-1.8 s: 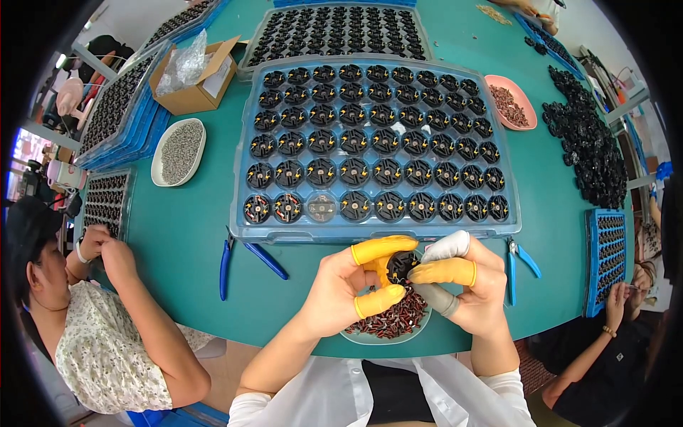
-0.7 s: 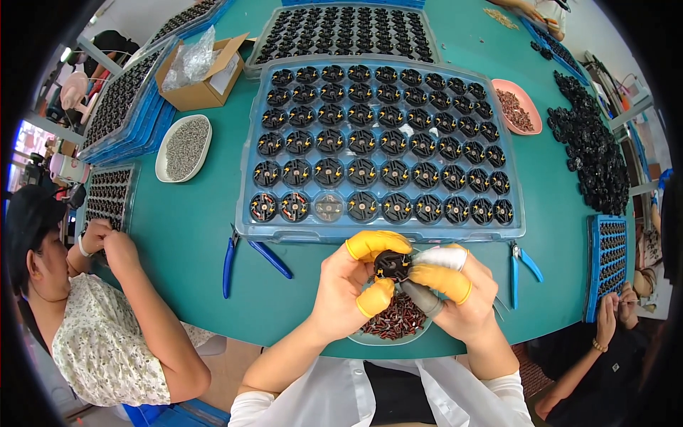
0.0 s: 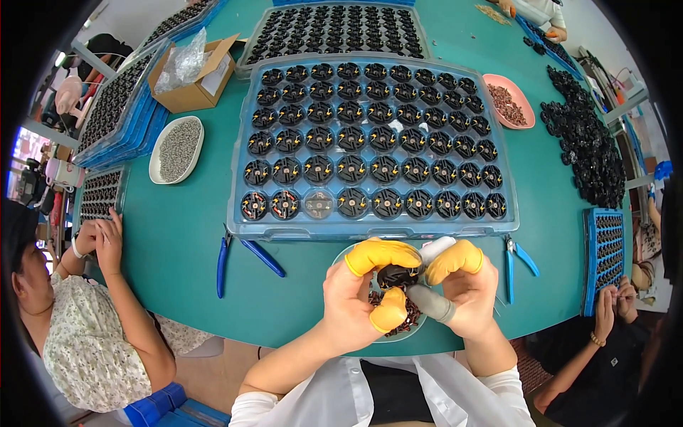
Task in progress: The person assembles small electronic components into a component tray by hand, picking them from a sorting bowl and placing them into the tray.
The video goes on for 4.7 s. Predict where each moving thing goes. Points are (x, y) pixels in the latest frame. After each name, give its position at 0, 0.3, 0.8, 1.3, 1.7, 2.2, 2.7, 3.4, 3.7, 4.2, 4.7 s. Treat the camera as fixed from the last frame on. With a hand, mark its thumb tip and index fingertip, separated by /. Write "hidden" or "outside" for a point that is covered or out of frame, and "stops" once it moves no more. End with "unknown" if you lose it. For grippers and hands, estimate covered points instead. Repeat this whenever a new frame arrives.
round black plastic base: (398, 274) (403, 280) (403, 277) (379, 257) (374, 253) (374, 253) (377, 254) (385, 259) (393, 263) (376, 258) (357, 248)
small red component with wire leads: hidden hidden hidden (388, 273) (385, 265) (386, 267) (389, 267) (389, 273) (399, 276) (374, 272) (362, 262)
left hand: (412, 295)/(408, 259) (408, 293)/(406, 263) (399, 297)/(406, 261) (385, 277)/(383, 233) (380, 272)/(377, 229) (385, 271)/(373, 227) (385, 275)/(378, 232) (388, 278)/(389, 235) (405, 286)/(400, 237) (381, 291)/(375, 228) (339, 269)/(355, 215)
right hand: (412, 297)/(429, 279) (415, 298)/(434, 277) (404, 298)/(427, 278) (397, 291)/(408, 267) (398, 277)/(403, 263) (391, 280)/(406, 258) (395, 276)/(408, 263) (399, 277)/(400, 272) (412, 287)/(433, 243) (380, 304)/(380, 290) (384, 311)/(378, 298)

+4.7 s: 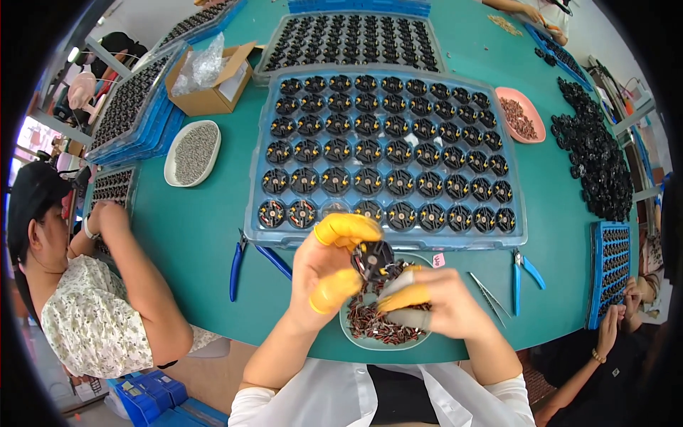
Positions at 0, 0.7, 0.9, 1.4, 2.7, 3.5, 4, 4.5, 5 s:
round black plastic base: (372, 259) (373, 259) (376, 258) (393, 271) (402, 266) (412, 271) (411, 270) (409, 270) (399, 269)
small red component with wire leads: (377, 273) (361, 258) (363, 254) hidden (399, 253) (411, 260) (408, 260) (404, 260) (400, 260)
small red component with wire leads: hidden (405, 284) (414, 280) (420, 287) (437, 285) (423, 287) (419, 283) (413, 281) (411, 280)
left hand: (355, 279)/(372, 227) (369, 291)/(370, 235) (375, 289)/(375, 232) (382, 301)/(401, 242) (394, 293)/(400, 238) (408, 297)/(410, 249) (408, 299)/(409, 248) (407, 295)/(410, 248) (400, 287)/(399, 249)
right hand: (394, 320)/(389, 307) (417, 296)/(412, 276) (422, 288)/(424, 267) (425, 302)/(417, 269) (441, 291)/(450, 276) (429, 292)/(434, 280) (421, 291)/(428, 275) (424, 294)/(422, 275) (420, 297)/(421, 277)

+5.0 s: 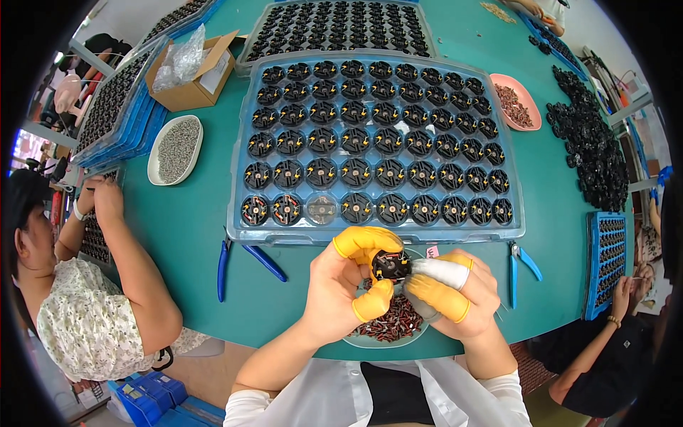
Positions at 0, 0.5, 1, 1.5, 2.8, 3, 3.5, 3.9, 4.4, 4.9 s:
round black plastic base: (391, 266) (393, 266) (397, 274) (408, 278) (386, 269) (384, 267) (385, 263) (385, 267) (380, 261) (332, 253)
small red component with wire leads: (392, 256) (393, 256) hidden hidden (382, 259) (380, 257) (377, 254) hidden hidden hidden
small red component with wire leads: (403, 276) (404, 278) (404, 281) (416, 284) hidden hidden (394, 275) (395, 277) (386, 275) hidden
left hand: (392, 285)/(390, 245) (397, 285)/(391, 243) (410, 296)/(401, 258) (405, 299)/(407, 259) (389, 288)/(387, 245) (385, 284)/(385, 242) (388, 280)/(383, 237) (390, 284)/(385, 240) (380, 282)/(379, 237) (323, 279)/(322, 213)
right hand: (414, 294)/(414, 275) (407, 288)/(417, 284) (413, 290)/(429, 262) (420, 294)/(440, 264) (384, 301)/(408, 277) (383, 295)/(406, 277) (401, 289)/(411, 276) (398, 292)/(411, 273) (397, 288)/(401, 275) (406, 269)/(410, 238)

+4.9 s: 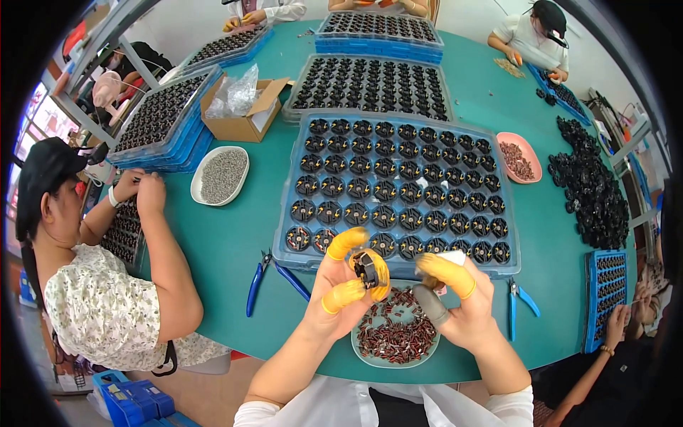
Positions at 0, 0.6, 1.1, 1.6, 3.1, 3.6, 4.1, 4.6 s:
round black plastic base: (367, 270) (378, 294) (382, 290) (383, 295) (418, 290) (408, 266) (422, 273) (430, 272)
left hand: (359, 289)/(362, 240) (377, 310)/(381, 284) (378, 306)/(384, 279) (382, 309)/(382, 286) (406, 301)/(418, 275) (404, 279)/(406, 249) (418, 286)/(419, 249) (423, 291)/(426, 255)
right hand: (421, 289)/(426, 262) (416, 271)/(416, 246) (416, 262)/(421, 241) (412, 261)/(417, 237) (437, 245)/(443, 228) (437, 287)/(451, 265) (427, 300)/(439, 288) (434, 291)/(449, 262)

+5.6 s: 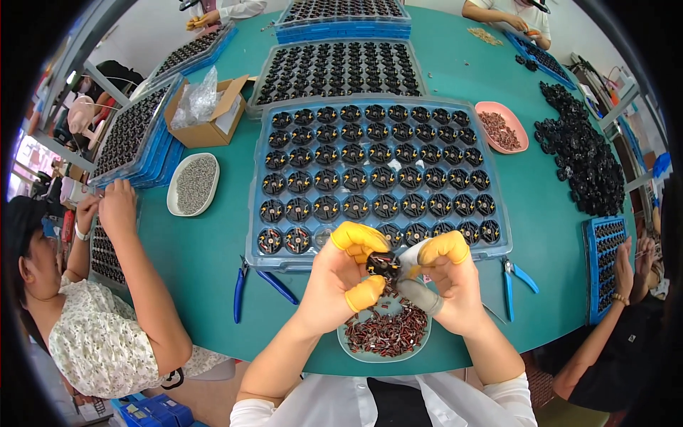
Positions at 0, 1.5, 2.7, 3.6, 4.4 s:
round black plastic base: (383, 267) (268, 113) (410, 280) stops
left hand: (385, 280)/(380, 243) (278, 109)/(257, 114) (413, 297)/(402, 265) (404, 297)/(399, 258) (405, 300)/(410, 261)
right hand: (402, 290)/(422, 265) (431, 268)/(441, 242) (429, 291)/(441, 267) (412, 306)/(426, 273) (414, 295)/(433, 273)

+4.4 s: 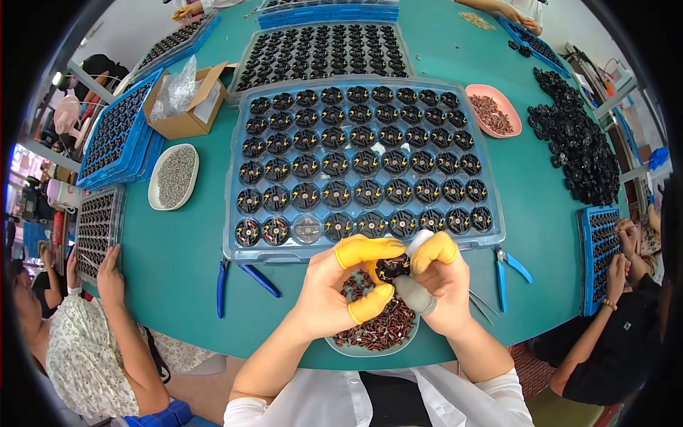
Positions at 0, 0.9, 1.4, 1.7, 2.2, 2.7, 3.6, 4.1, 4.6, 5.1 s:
round black plastic base: (392, 267) (376, 270) (367, 261) (377, 266) (350, 248) (280, 214) (302, 224) (307, 230) stops
round black plastic base: (306, 195) (306, 195) (306, 195) (306, 195) (306, 195) (306, 195) (307, 194) (304, 200) (301, 194) (292, 191)
small red component with wire leads: hidden hidden (367, 250) (356, 250) (336, 248) hidden hidden hidden hidden hidden
small red component with wire leads: hidden (385, 277) (384, 278) (383, 279) (358, 257) hidden hidden hidden hidden hidden
left hand: (390, 292)/(394, 250) (378, 287)/(379, 253) (372, 279)/(369, 240) (377, 283)/(379, 246) (356, 283)/(343, 219) (297, 232)/(271, 186) (302, 227)/(291, 210) (307, 217)/(298, 203) (308, 199)/(291, 184) (305, 191)/(286, 184)
right hand: (399, 287)/(419, 263) (386, 291)/(397, 277) (395, 287)/(405, 275) (391, 291)/(393, 279) (374, 329)/(360, 320) (374, 321)/(364, 311) (373, 307)/(380, 294) (368, 309)/(366, 298) (371, 299)/(370, 286) (381, 298)/(377, 281)

